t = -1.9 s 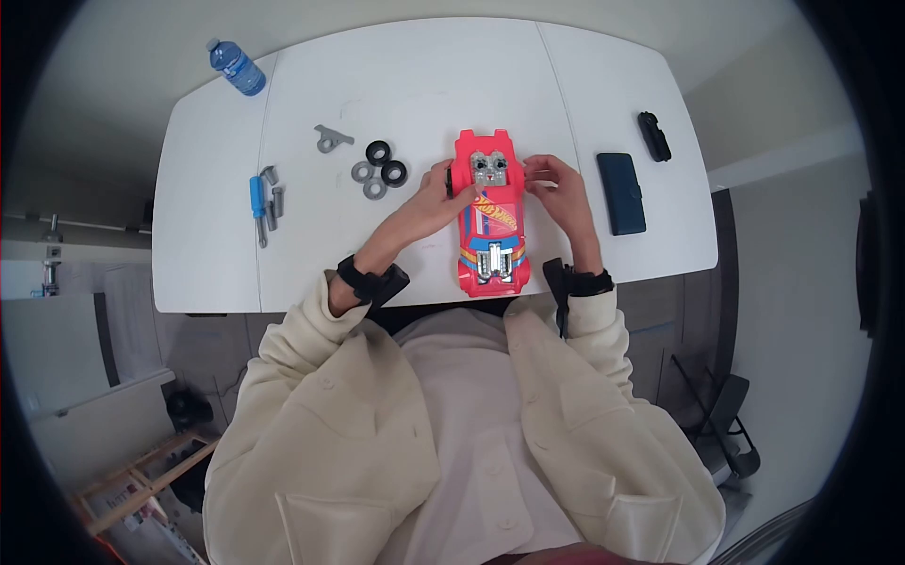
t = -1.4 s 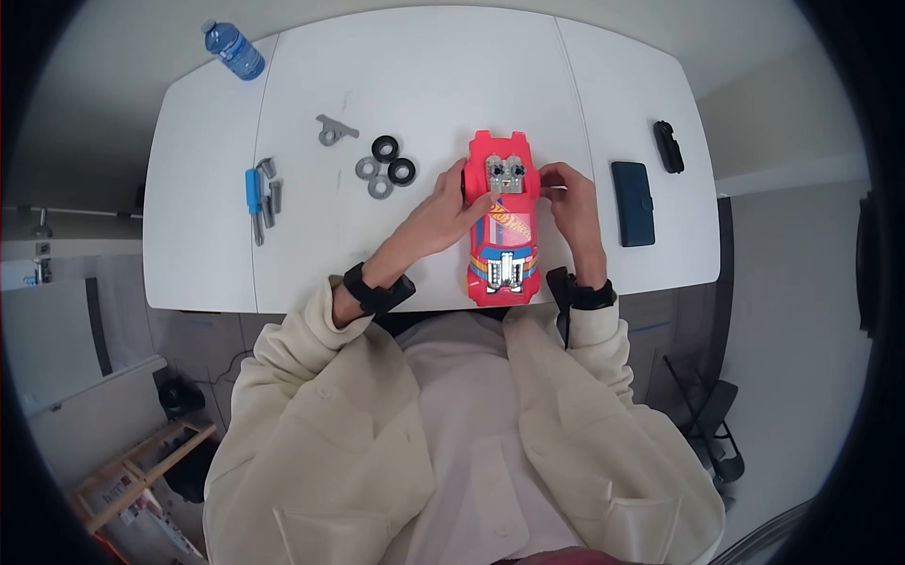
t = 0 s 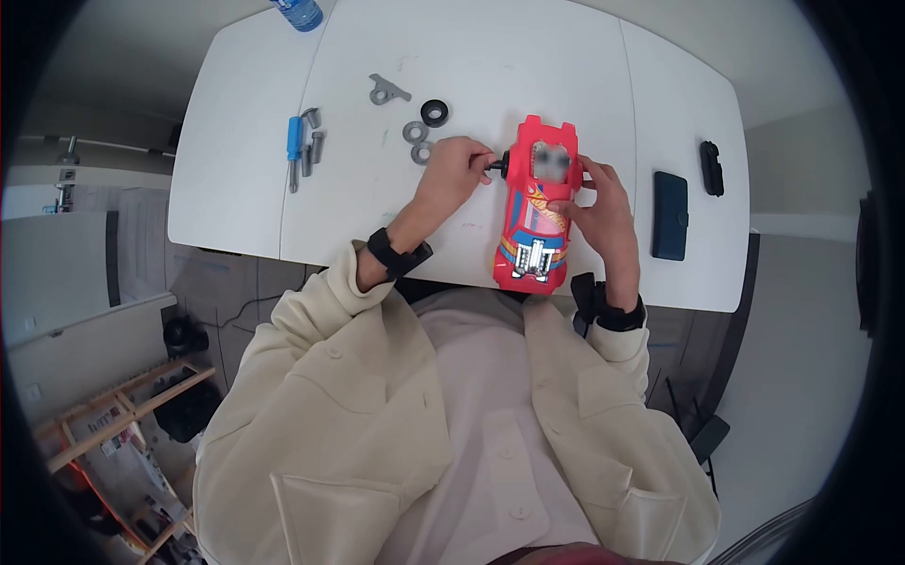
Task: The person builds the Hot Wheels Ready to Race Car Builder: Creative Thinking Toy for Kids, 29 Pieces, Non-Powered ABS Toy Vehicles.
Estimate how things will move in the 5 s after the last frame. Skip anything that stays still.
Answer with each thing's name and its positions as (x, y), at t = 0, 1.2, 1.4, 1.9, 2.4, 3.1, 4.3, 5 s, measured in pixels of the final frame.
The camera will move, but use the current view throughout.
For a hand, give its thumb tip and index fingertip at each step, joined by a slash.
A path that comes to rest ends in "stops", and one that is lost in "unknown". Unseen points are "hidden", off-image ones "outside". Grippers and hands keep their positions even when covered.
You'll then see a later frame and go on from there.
left hand: (487, 152)/(490, 150) (486, 158)/(495, 127) (485, 154)/(499, 139) (491, 152)/(499, 138) (487, 151)/(501, 127) (491, 158)/(507, 131) (501, 157)/(506, 133) (493, 158)/(494, 158)

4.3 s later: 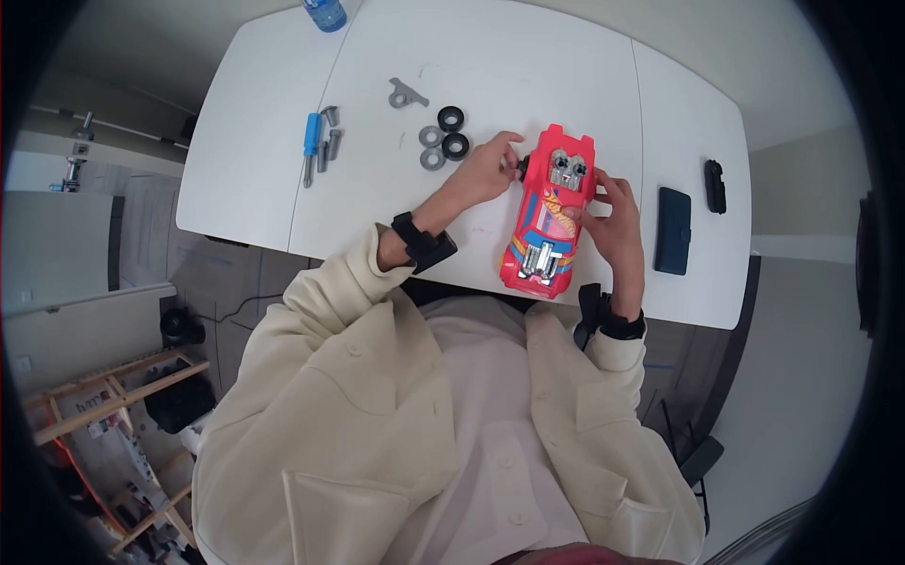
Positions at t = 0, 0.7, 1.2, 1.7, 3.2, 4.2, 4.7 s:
black toy tire: (450, 119) (450, 119) (452, 121) (455, 123) (576, 272) hidden hidden
black toy tire: (454, 145) (454, 145) hidden hidden (488, 239) (487, 235) (472, 215)
black wheel bolt: (519, 167) (520, 167) (528, 149) stops
left hand: (515, 165)/(521, 142) (507, 164)/(508, 165) (472, 154)/(468, 141) (465, 169)/(475, 141) (514, 258)/(501, 250) (507, 250)/(510, 229) (479, 231)/(486, 197)
right hand: (562, 209)/(593, 167) (565, 204)/(592, 164) (566, 195)/(596, 162) (594, 197)/(614, 169) (568, 282)/(575, 256) (556, 260)/(558, 236) (559, 252)/(557, 236)

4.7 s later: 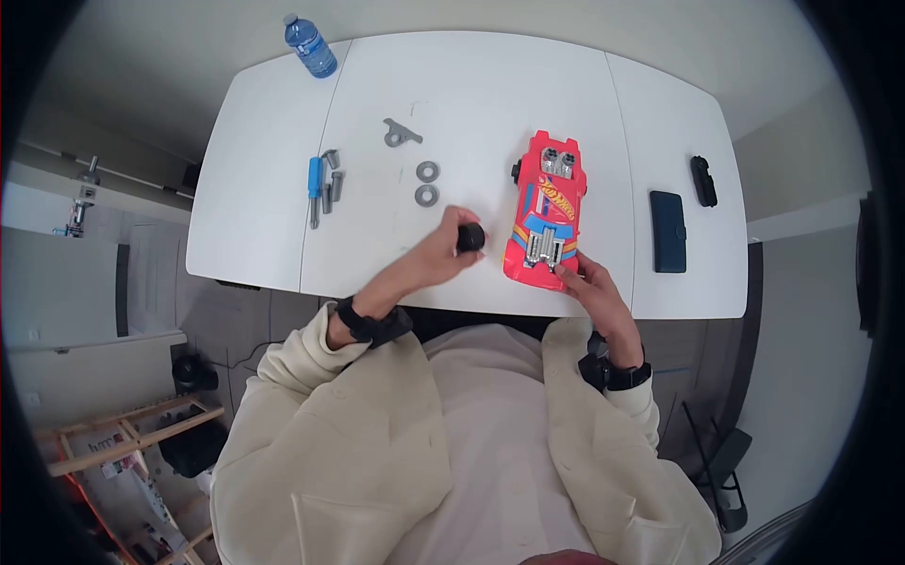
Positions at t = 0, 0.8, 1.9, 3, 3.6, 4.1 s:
black toy tire: (470, 237) (498, 255) hidden hidden hidden hidden
gray wheel rim ring: (427, 171) (427, 171) (496, 187) (567, 267) hidden hidden
gray wheel rim ring: (426, 195) (426, 195) (426, 195) (426, 195) (418, 198) (493, 243)
left hand: (478, 251)/(481, 220) (488, 248)/(500, 247) (495, 199)/(509, 173) (511, 266)/(510, 226) (422, 198)/(430, 168) (485, 248)/(490, 234)
right hand: (556, 262)/(552, 249) (548, 265)/(546, 263) (581, 246)/(586, 219) (567, 276)/(572, 253) stops

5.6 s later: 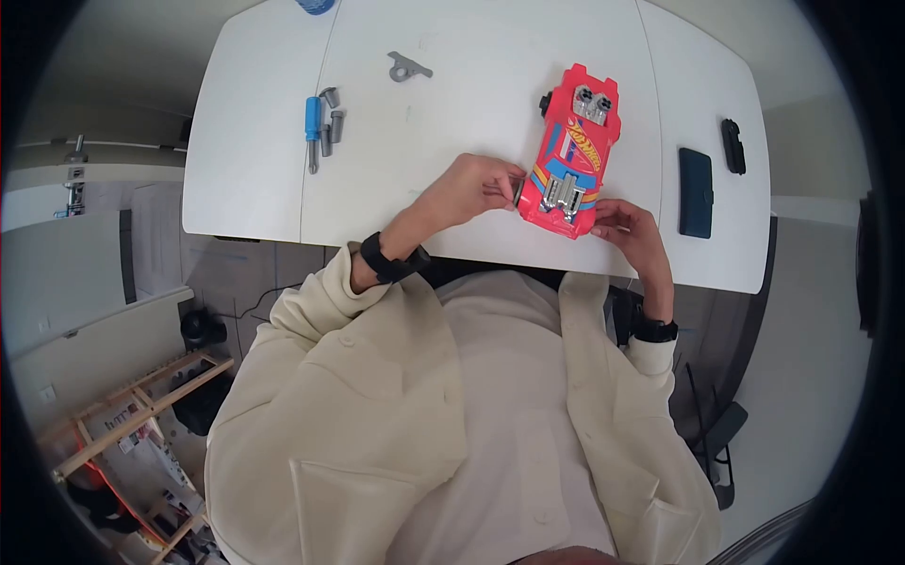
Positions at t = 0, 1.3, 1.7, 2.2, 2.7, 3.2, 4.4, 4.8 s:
long gray bolt: (337, 126) (337, 126) (347, 124) (331, 122) (283, 137) hidden hidden (599, 204)
left hand: (507, 199)/(510, 197) (340, 127)/(330, 114) (347, 125)/(339, 105) (335, 122)/(334, 100) (294, 125)/(278, 127) (307, 124)/(284, 122) (591, 233)/(597, 213) (579, 215)/(617, 182)
right hand: (591, 228)/(591, 205) (593, 224)/(593, 203) (590, 226)/(591, 206) (591, 227)/(592, 205) (589, 228)/(592, 207) (591, 228)/(594, 208) (607, 219)/(605, 215) (608, 215)/(604, 216)

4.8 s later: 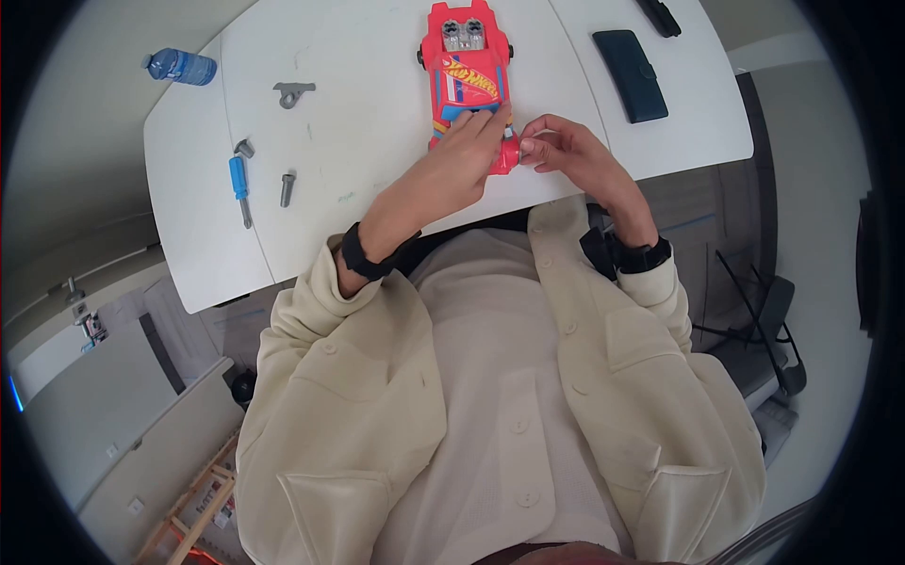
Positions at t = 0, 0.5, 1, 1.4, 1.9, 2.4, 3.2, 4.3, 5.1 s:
long gray bolt: (508, 131) (506, 141) (522, 127) (525, 120) (533, 129) (520, 146) (516, 148) (518, 152) hidden
long gray bolt: (287, 188) (287, 188) (315, 201) (422, 136) hidden hidden (412, 144) hidden (430, 150)
left hand: (493, 152)/(514, 101) (495, 147)/(512, 128) (313, 208)/(298, 180) (425, 164)/(456, 138) (485, 171)/(505, 144) (484, 172)/(506, 144) (439, 152)/(429, 93) (436, 154)/(427, 91) (412, 156)/(406, 115)
right hand: (520, 139)/(523, 141) (521, 142)/(516, 146) (541, 123)/(529, 132) (544, 117)/(527, 130) (555, 119)/(548, 135) (535, 146)/(537, 148) (532, 153)/(535, 163) (525, 146)/(515, 125) (523, 154)/(517, 129)

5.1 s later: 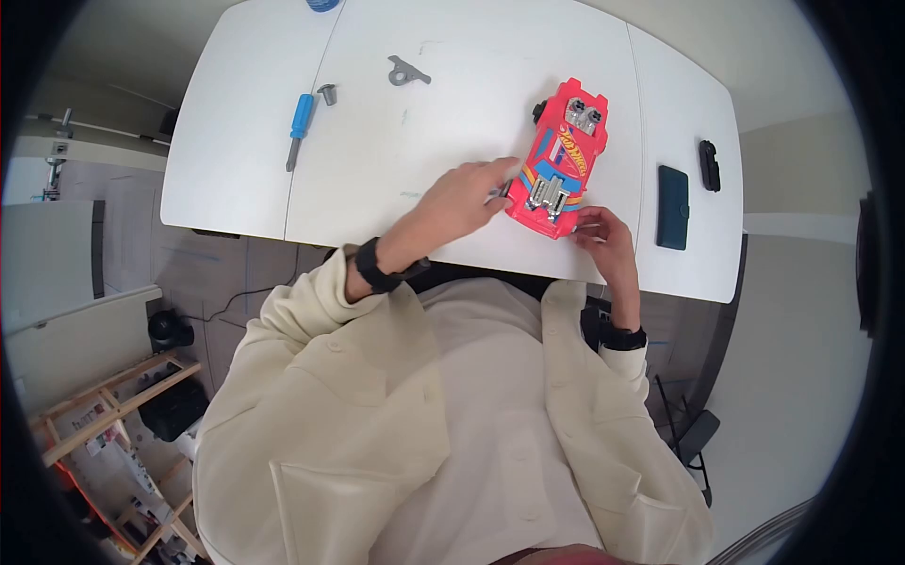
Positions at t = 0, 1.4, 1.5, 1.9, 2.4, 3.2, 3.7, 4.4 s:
black toy tire: (506, 189) (507, 195) (506, 195) (506, 196) (507, 196) (508, 202) (512, 209) (581, 202)
gray wheel rim ring: hidden (504, 195) (504, 195) (503, 196) (504, 196) (505, 202) (533, 202) (578, 202)
long gray bolt: (496, 194) (497, 191) (499, 194) (500, 194) (501, 195) (502, 201) (530, 201) (575, 203)
left hand: (501, 193)/(515, 158) (495, 170)/(500, 161) (501, 177)/(504, 174) (488, 180)/(502, 163) (492, 186)/(512, 152) (499, 200)/(512, 166) (502, 203)/(518, 158) (555, 246)/(597, 175)
right hand: (574, 235)/(579, 213) (558, 209)/(575, 179) (558, 210)/(573, 180) (558, 208)/(572, 178) (559, 209)/(573, 179) (561, 213)/(572, 182) (562, 220)/(588, 175) (593, 215)/(617, 177)

